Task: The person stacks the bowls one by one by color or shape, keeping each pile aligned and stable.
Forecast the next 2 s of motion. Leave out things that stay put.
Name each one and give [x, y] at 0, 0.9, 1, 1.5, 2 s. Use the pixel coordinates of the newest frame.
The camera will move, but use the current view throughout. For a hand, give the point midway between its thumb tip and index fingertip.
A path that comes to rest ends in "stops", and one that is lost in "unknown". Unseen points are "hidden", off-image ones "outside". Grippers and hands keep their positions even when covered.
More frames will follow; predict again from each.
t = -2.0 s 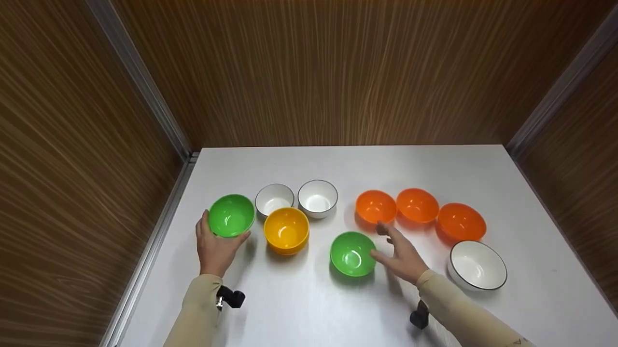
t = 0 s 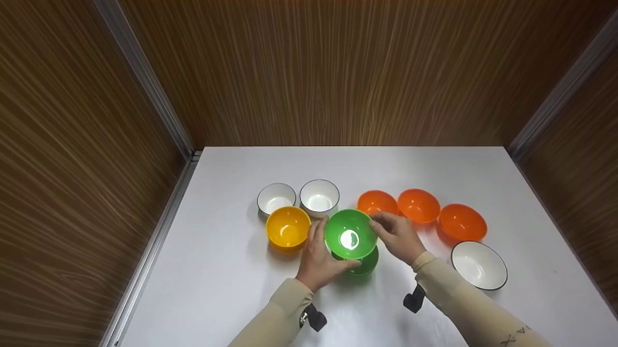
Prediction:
green plastic bowl: [351, 234] [357, 246] [357, 247] stops
left hand: [348, 235] [355, 246] [355, 247] stops
right hand: [372, 219] [378, 233] [378, 233] [377, 238] [378, 239]

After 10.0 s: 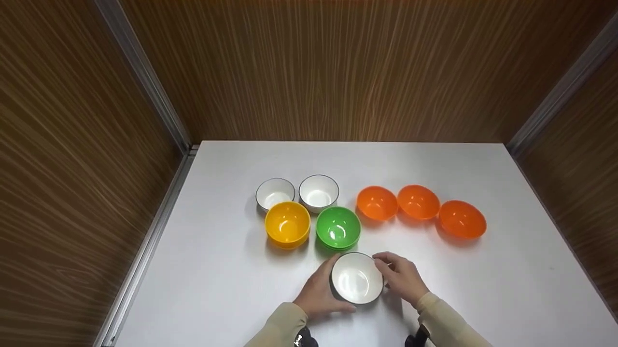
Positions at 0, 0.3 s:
right hand: [378, 256] [382, 235]

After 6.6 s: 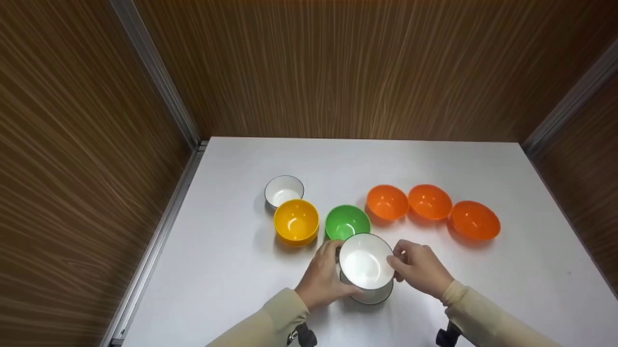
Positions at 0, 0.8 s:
white bowl with dark rim: [367, 261] [369, 276]
left hand: [360, 263] [361, 278]
right hand: [396, 258] [398, 271]

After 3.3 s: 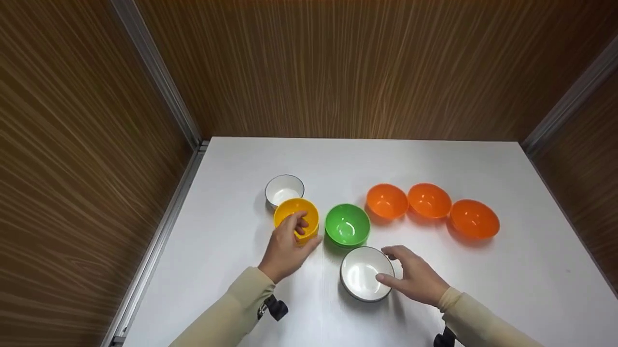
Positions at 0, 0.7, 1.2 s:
left hand: [320, 223] [273, 184] [268, 189]
right hand: [384, 261] [380, 267] [370, 258]

